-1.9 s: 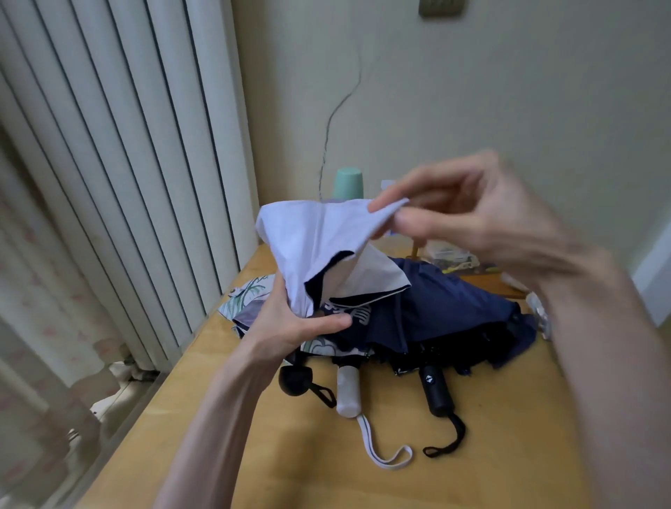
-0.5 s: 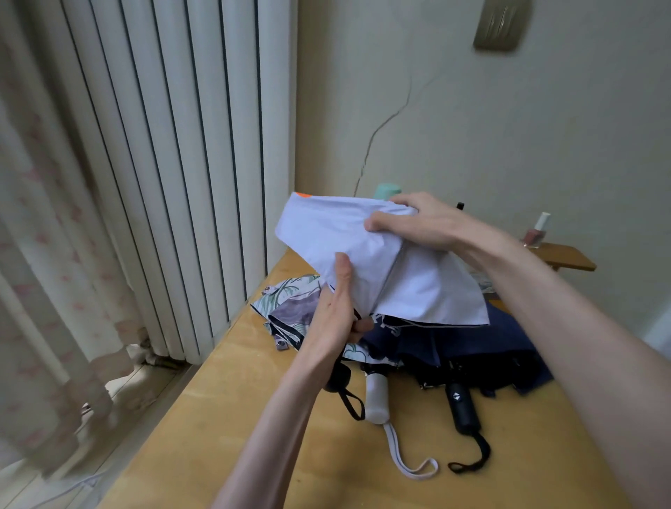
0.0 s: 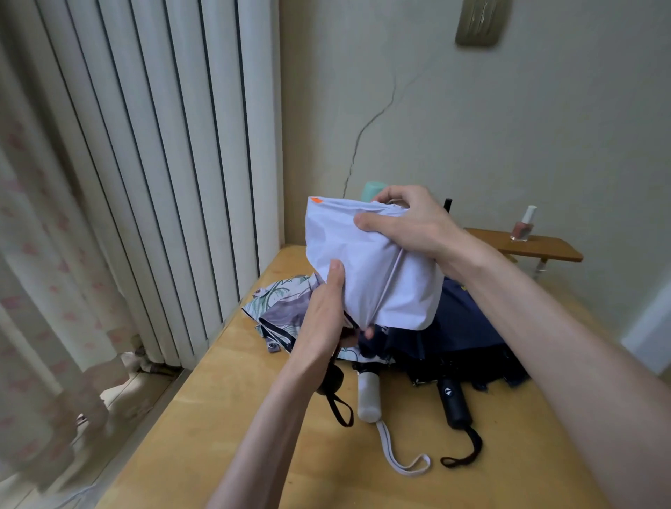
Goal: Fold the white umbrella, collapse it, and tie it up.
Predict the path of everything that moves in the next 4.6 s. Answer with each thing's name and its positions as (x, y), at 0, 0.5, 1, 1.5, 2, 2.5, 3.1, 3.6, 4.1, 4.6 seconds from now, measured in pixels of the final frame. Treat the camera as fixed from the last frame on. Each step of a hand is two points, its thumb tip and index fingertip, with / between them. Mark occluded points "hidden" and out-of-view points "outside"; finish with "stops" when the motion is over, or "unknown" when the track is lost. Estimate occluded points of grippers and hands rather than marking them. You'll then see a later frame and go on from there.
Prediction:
white folding umbrella with black stripes: (369, 264) (384, 266) (348, 268) (324, 273) (331, 273) (324, 273) (320, 272) (322, 277) (324, 273) (320, 268)
left hand: (335, 260)/(366, 280) (421, 299)/(355, 224) (374, 280)/(344, 284) (334, 270)/(320, 269) (343, 272)/(314, 262) (337, 273)/(300, 257) (336, 290)/(309, 261) (334, 298)/(309, 256) (341, 298)/(309, 252) (336, 290)/(299, 247)
right hand: (354, 219)/(369, 213) (358, 210)/(373, 195) (357, 238)/(350, 214) (429, 307)/(426, 267) (472, 288)/(476, 271) (450, 297)/(449, 279) (425, 315)/(436, 257) (436, 313)/(432, 316) (443, 288)/(434, 279) (441, 277)/(434, 272)

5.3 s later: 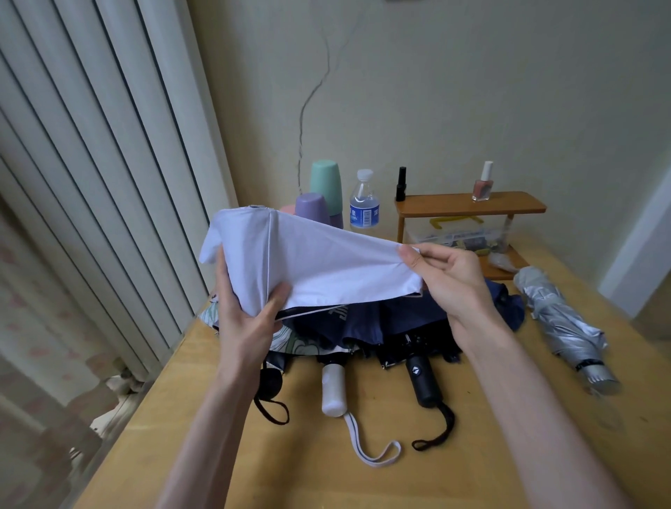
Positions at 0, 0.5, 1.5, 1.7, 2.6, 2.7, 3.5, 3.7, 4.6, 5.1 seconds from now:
left hand: (288, 283)/(234, 244) (310, 309)/(255, 245) (258, 265)/(223, 241) (259, 265)/(228, 240) (304, 299)/(246, 240) (307, 303)/(244, 238) (277, 287)/(234, 235) (276, 286)/(231, 238) (280, 280)/(228, 239) (276, 280)/(221, 238)
right hand: (403, 247)/(402, 251) (345, 202)/(322, 202) (382, 268)/(379, 258) (373, 273)/(375, 252) (412, 233)/(403, 246) (396, 244)/(391, 251) (393, 279)/(401, 286) (401, 285)/(400, 291) (407, 271)/(401, 246) (409, 265)/(400, 239)

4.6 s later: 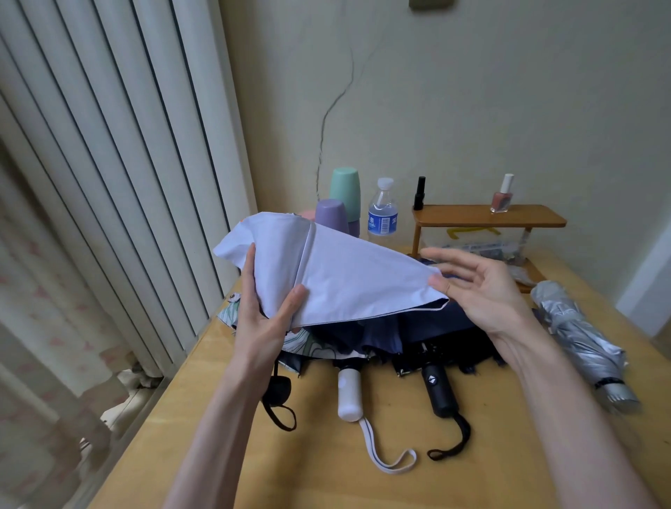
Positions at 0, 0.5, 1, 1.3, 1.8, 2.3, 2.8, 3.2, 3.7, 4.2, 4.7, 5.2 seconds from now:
white folding umbrella with black stripes: (288, 271) (287, 269) (286, 265) (284, 267) (294, 259) (297, 254) (316, 264) (334, 264) (312, 281) (316, 290) (304, 298) (306, 303)
left hand: (303, 284)/(254, 242) (299, 284)/(248, 241) (302, 283)/(250, 238) (305, 283)/(249, 241) (353, 297)/(315, 261) (317, 275)/(328, 279) (290, 262)/(320, 268) (297, 258)/(238, 228) (348, 281)/(282, 217) (359, 286)/(281, 228) (319, 279)/(300, 276) (319, 279)/(305, 276)
right hand: (427, 280)/(423, 255) (431, 275)/(424, 249) (417, 273)/(415, 275) (421, 263)/(413, 260) (256, 184)/(241, 200) (281, 204)/(265, 178) (290, 223)/(298, 214) (313, 211)/(319, 208) (273, 234)/(286, 218) (265, 230)/(286, 237) (371, 202)/(363, 186) (397, 250)/(400, 241)

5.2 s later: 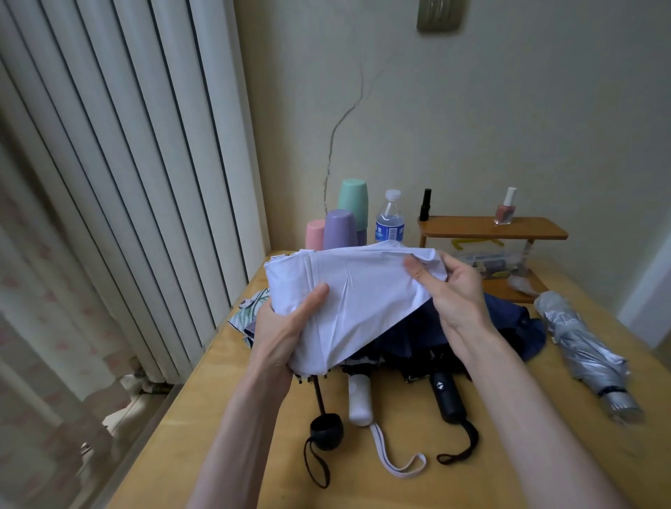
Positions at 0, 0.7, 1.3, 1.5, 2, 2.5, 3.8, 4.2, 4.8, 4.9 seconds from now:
white folding umbrella with black stripes: (320, 310) (280, 291) (308, 283) (308, 282) (300, 284) (302, 296) (303, 293) (315, 300) (343, 311) (342, 312)
left hand: (334, 287)/(319, 284) (272, 267)/(279, 281) (334, 275)/(297, 269) (324, 276)/(317, 266) (321, 276)/(304, 268) (310, 278)/(314, 273) (302, 273)/(315, 272) (332, 279)/(330, 283) (366, 299)/(354, 282) (365, 298)/(352, 284)
right hand: (408, 260)/(410, 251) (334, 366)/(335, 338) (368, 333)/(370, 341) (371, 333)/(374, 336) (368, 330)/(362, 323) (367, 341)/(362, 341) (363, 338)/(357, 332) (399, 295)/(398, 279) (419, 282)/(423, 286) (424, 279)/(428, 290)

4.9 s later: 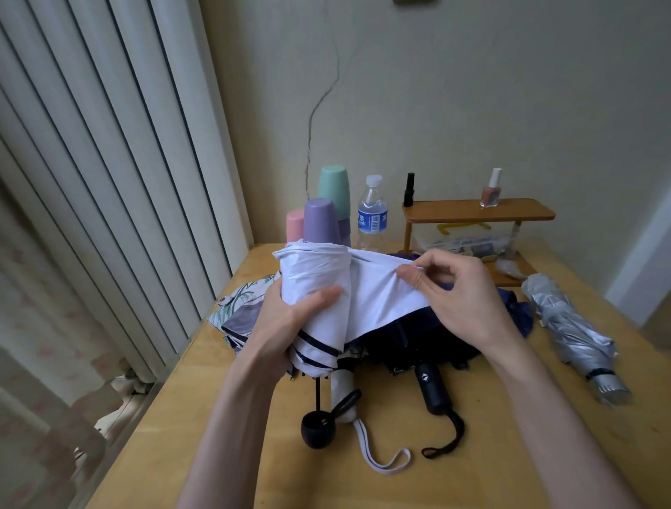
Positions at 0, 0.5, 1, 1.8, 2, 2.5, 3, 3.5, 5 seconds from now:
white folding umbrella with black stripes: (318, 306) (318, 309) (311, 307) (308, 304) (306, 305) (314, 307) (274, 285) (270, 278) (272, 284)
left hand: (341, 291)/(329, 276) (334, 290)/(328, 282) (327, 285)/(319, 280) (318, 279)/(311, 281) (320, 278)/(312, 279) (336, 285)/(320, 277) (272, 254)/(267, 258) (281, 259)/(294, 255) (283, 258)/(269, 248)
right hand: (402, 269)/(407, 280) (410, 278)/(415, 284) (401, 284)/(400, 273) (404, 277)/(402, 283) (404, 272)/(403, 287) (402, 272)/(401, 283) (333, 342)/(334, 296) (351, 319)/(341, 324) (343, 323)/(336, 331)

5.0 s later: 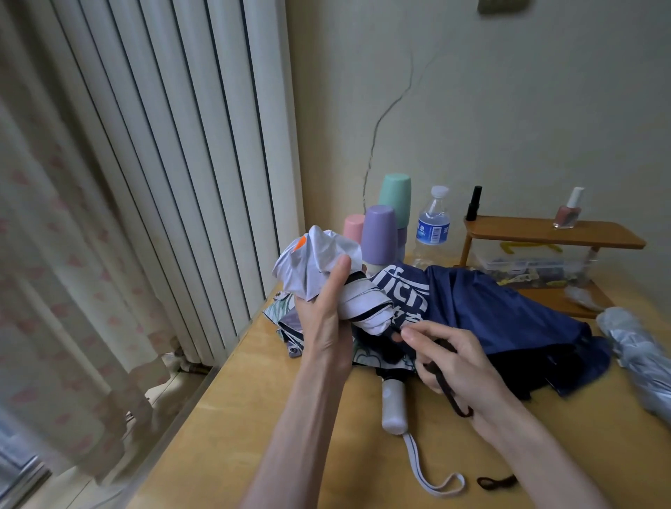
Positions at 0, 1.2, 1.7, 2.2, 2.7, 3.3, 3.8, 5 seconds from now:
white folding umbrella with black stripes: (338, 285) (334, 285) (332, 291) (336, 294) (345, 298) (347, 317) (349, 310) (373, 305)
left hand: (351, 262)/(335, 250) (343, 261)/(331, 258) (337, 260)/(334, 263) (340, 266)/(359, 266) (373, 286)/(363, 265) (369, 314)/(368, 292) (367, 290)/(353, 262) (379, 284)/(373, 270)
right hand: (405, 333)/(396, 340) (388, 342)/(382, 341) (387, 349)/(381, 353) (381, 354)/(363, 368) (406, 259)/(390, 273) (410, 260)/(401, 264) (385, 281)/(380, 278) (408, 276)/(392, 278)

